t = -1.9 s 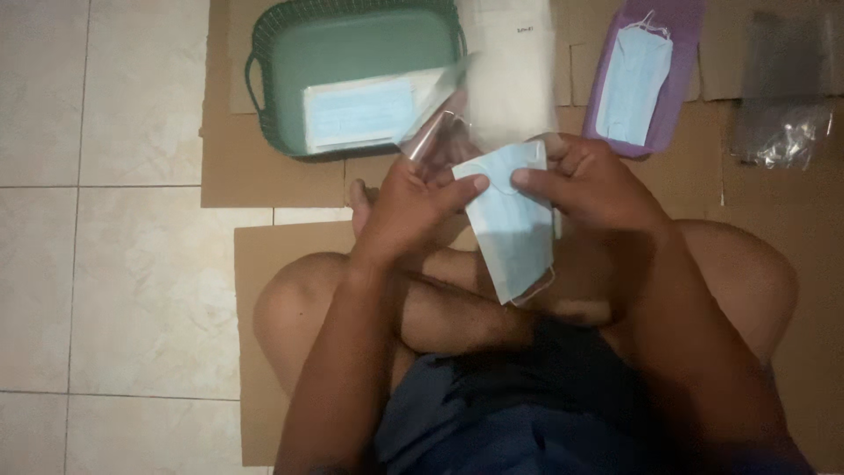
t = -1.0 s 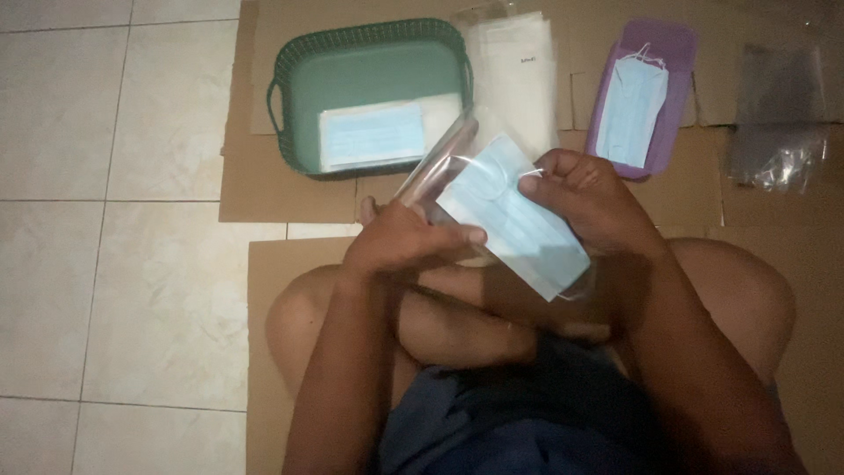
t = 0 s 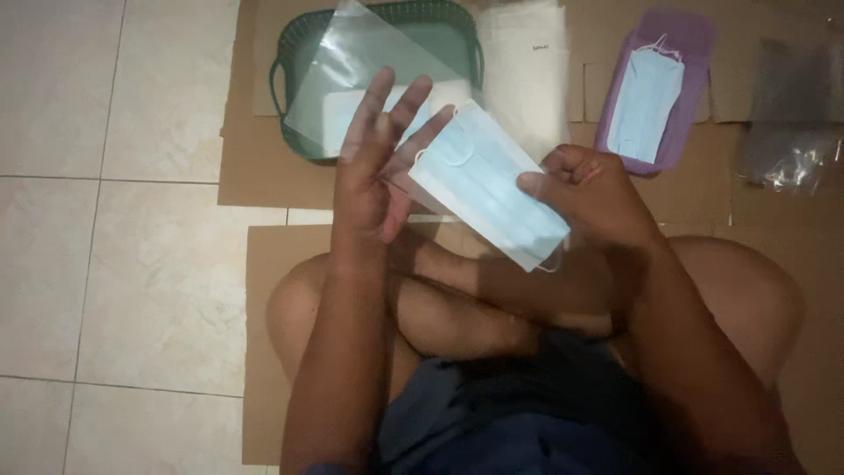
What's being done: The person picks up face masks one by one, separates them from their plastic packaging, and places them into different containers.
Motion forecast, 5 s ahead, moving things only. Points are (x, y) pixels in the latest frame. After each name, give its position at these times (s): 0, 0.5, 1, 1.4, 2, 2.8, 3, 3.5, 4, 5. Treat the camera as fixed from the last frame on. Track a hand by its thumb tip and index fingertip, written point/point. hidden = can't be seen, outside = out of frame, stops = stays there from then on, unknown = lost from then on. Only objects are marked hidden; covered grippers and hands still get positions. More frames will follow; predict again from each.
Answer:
light blue face mask: (491, 185) (498, 166) (490, 147) (444, 110) (479, 122) (481, 119) (488, 121) (459, 137) (470, 117) (480, 111)
clear plastic sleeve: (389, 106) (441, 103) (463, 108) (398, 85) (446, 96) (437, 90) (436, 95) (431, 119) (462, 117) (483, 121)
left hand: (384, 118)/(390, 75) (461, 152)/(416, 86) (515, 179)/(474, 154) (465, 142)/(430, 123) (501, 159)/(484, 155) (508, 175)/(468, 150) (501, 178)/(478, 148) (415, 121)/(385, 79) (423, 119)/(410, 91) (410, 129)/(407, 122)
right hand: (519, 181)/(551, 192) (530, 160)/(538, 167) (530, 151)/(542, 152) (534, 183)/(525, 158) (534, 158)/(545, 130) (532, 155)/(530, 141) (544, 156)/(549, 118) (515, 163)/(540, 180) (496, 150)/(509, 161) (525, 155)/(543, 167)

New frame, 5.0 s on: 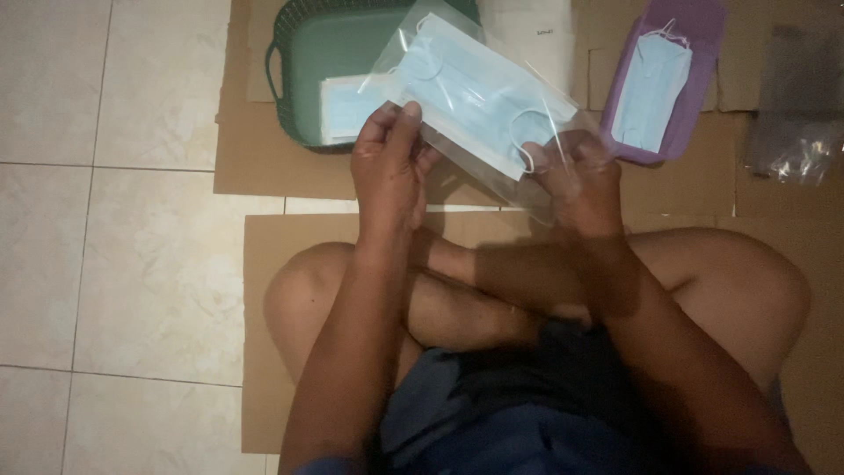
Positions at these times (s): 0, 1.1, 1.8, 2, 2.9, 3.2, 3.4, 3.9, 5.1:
light blue face mask: (483, 98) (423, 81) (430, 79) (432, 75) (442, 74) (443, 78) (416, 73) (515, 118) (491, 189)
clear plastic sleeve: (485, 108) (443, 81) (456, 85) (447, 83) (462, 95) (463, 96) (436, 90) (514, 138) (496, 190)
left hand: (410, 116)/(407, 108) (405, 105)/(407, 92) (439, 130)/(426, 130) (437, 127)/(425, 111) (449, 130)/(443, 113) (449, 127)/(443, 107) (423, 114)/(417, 97) (493, 148)/(502, 131) (457, 169)/(462, 178)
right hand: (528, 144)/(546, 156) (558, 130)/(590, 95) (561, 133)/(569, 130) (559, 139)/(549, 119) (529, 184)/(499, 142) (526, 188)/(500, 153) (535, 179)/(515, 173) (547, 146)/(561, 159) (606, 135)/(609, 111)

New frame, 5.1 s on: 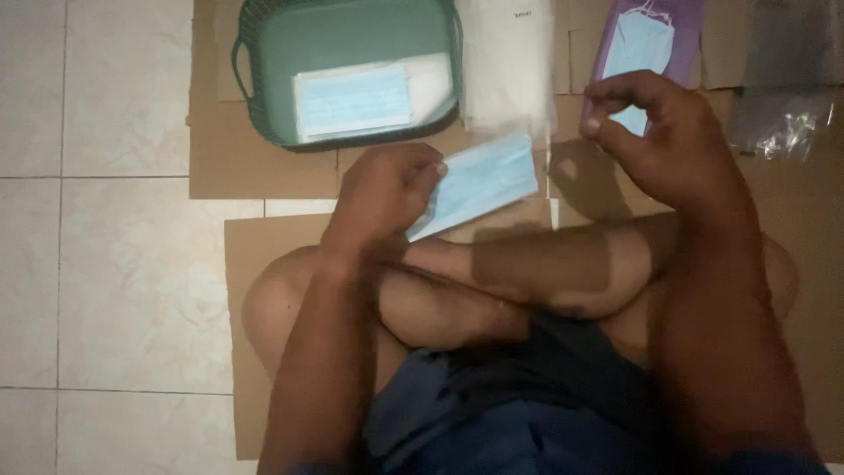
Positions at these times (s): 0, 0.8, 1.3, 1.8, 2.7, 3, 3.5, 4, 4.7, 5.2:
light blue face mask: (472, 185) (504, 185) (525, 180) (527, 174) (474, 148) (447, 75) (534, 45) (571, 59) (506, 162) (532, 155)
clear plastic sleeve: (477, 185) (502, 186) (521, 187) (527, 185) (484, 153) (469, 75) (561, 35) (598, 51) (506, 165) (543, 153)
left hand: (436, 165)/(442, 174) (482, 169)/(481, 154) (513, 136)/(503, 94) (495, 117)/(491, 117) (422, 86)/(424, 94) (339, 61)/(349, 69) (497, 129)/(452, 79) (517, 159)/(493, 107) (494, 149)/(508, 139) (475, 145)/(484, 143)
right hand: (588, 122)/(590, 97) (534, 143)/(531, 134) (567, 119)/(563, 117) (565, 93)/(563, 93) (549, 151)/(542, 151) (645, 58)/(618, 56) (516, 121)/(525, 104) (672, 48)/(672, 57) (510, 157)/(514, 134) (629, 111)/(631, 108)

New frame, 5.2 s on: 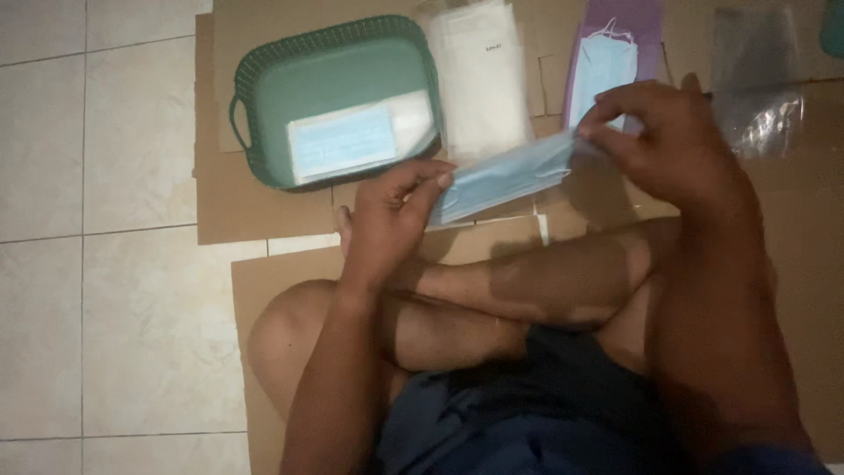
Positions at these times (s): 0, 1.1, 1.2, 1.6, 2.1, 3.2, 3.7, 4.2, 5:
light blue face mask: (501, 181) (483, 189) (493, 194) (500, 213) (497, 208) (502, 197) (496, 206) (507, 175) (475, 208)
clear plastic sleeve: (512, 178) (483, 198) (493, 201) (502, 220) (500, 216) (506, 205) (496, 210) (498, 180) (471, 214)
left hand: (445, 177)/(454, 174) (451, 163)/(450, 160) (462, 168)/(459, 161) (474, 168)/(474, 163) (462, 167)/(460, 166) (459, 157)/(459, 160) (450, 206)/(472, 171) (430, 184)/(422, 193) (468, 158)/(467, 152)
right hand: (588, 132)/(590, 129) (528, 142)/(519, 118) (513, 145)/(515, 119) (487, 164)/(496, 151) (516, 143)/(508, 143) (521, 138)/(513, 140) (492, 184)/(498, 187) (573, 121)/(575, 117) (504, 164)/(502, 158)

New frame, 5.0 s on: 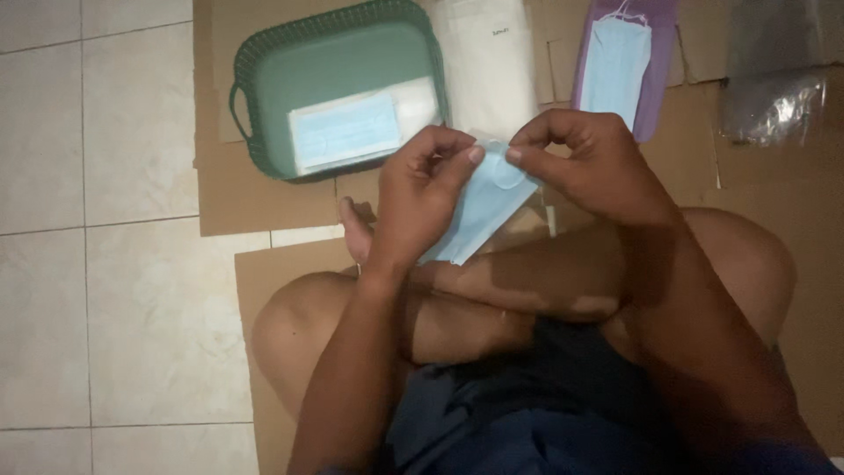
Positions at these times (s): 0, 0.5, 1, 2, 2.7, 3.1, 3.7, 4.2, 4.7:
light blue face mask: (483, 201) (488, 136) (501, 180) (479, 194) (472, 177) (485, 190) (455, 162) (432, 63) (490, 108)
clear plastic sleeve: (479, 207) (486, 141) (501, 188) (482, 206) (475, 186) (486, 196) (463, 164) (453, 56) (504, 101)
left hand: (477, 148)/(475, 142) (512, 170)/(466, 106) (466, 159)/(455, 120) (432, 136)/(437, 141) (427, 136)/(430, 139) (469, 151)/(467, 151) (377, 130)/(380, 135) (411, 130)/(399, 119) (473, 154)/(447, 141)
right hand: (514, 155)/(512, 148) (531, 118)/(529, 117) (533, 125)/(551, 87) (524, 111)/(503, 123) (503, 128)/(506, 135) (484, 153)/(487, 162) (547, 138)/(544, 118) (565, 100)/(581, 96) (525, 100)/(534, 112)

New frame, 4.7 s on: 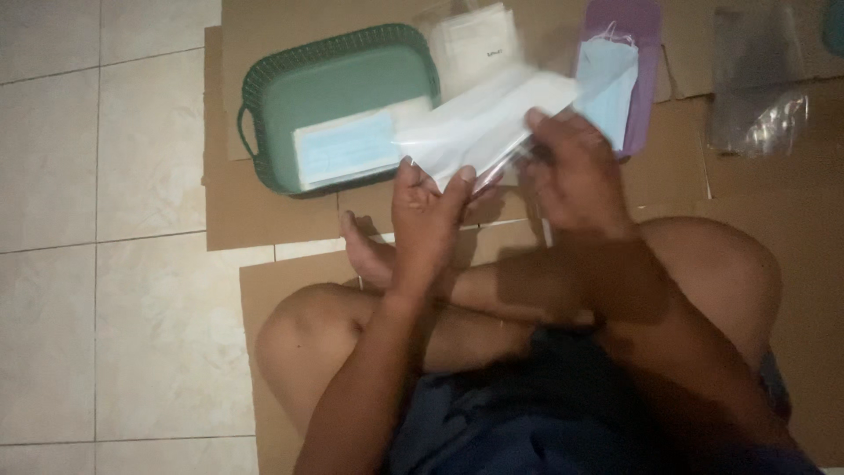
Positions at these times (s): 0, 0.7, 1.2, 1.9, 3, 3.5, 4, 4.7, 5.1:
light blue face mask: (481, 125) (525, 124) (487, 208) (445, 150) (428, 111) (341, 143) (345, 149) stops
clear plastic sleeve: (494, 119) (544, 107) (487, 215) (445, 153) (448, 110) (361, 141) stops
left hand: (467, 169)/(442, 157) (465, 180)/(425, 128) (462, 173)/(454, 161) (501, 189)/(500, 164) (389, 145)/(378, 134) (319, 155)/(280, 130) (366, 173)/(360, 159) (399, 180)/(395, 152) (419, 234)/(425, 211)
right hand: (515, 118)/(523, 128) (601, 77)/(587, 82) (500, 161)/(502, 156) (479, 196)/(482, 134) (561, 109)/(557, 108) (502, 156)/(499, 149) (502, 197)/(498, 184) (592, 95)/(598, 81) (595, 136)/(605, 133)

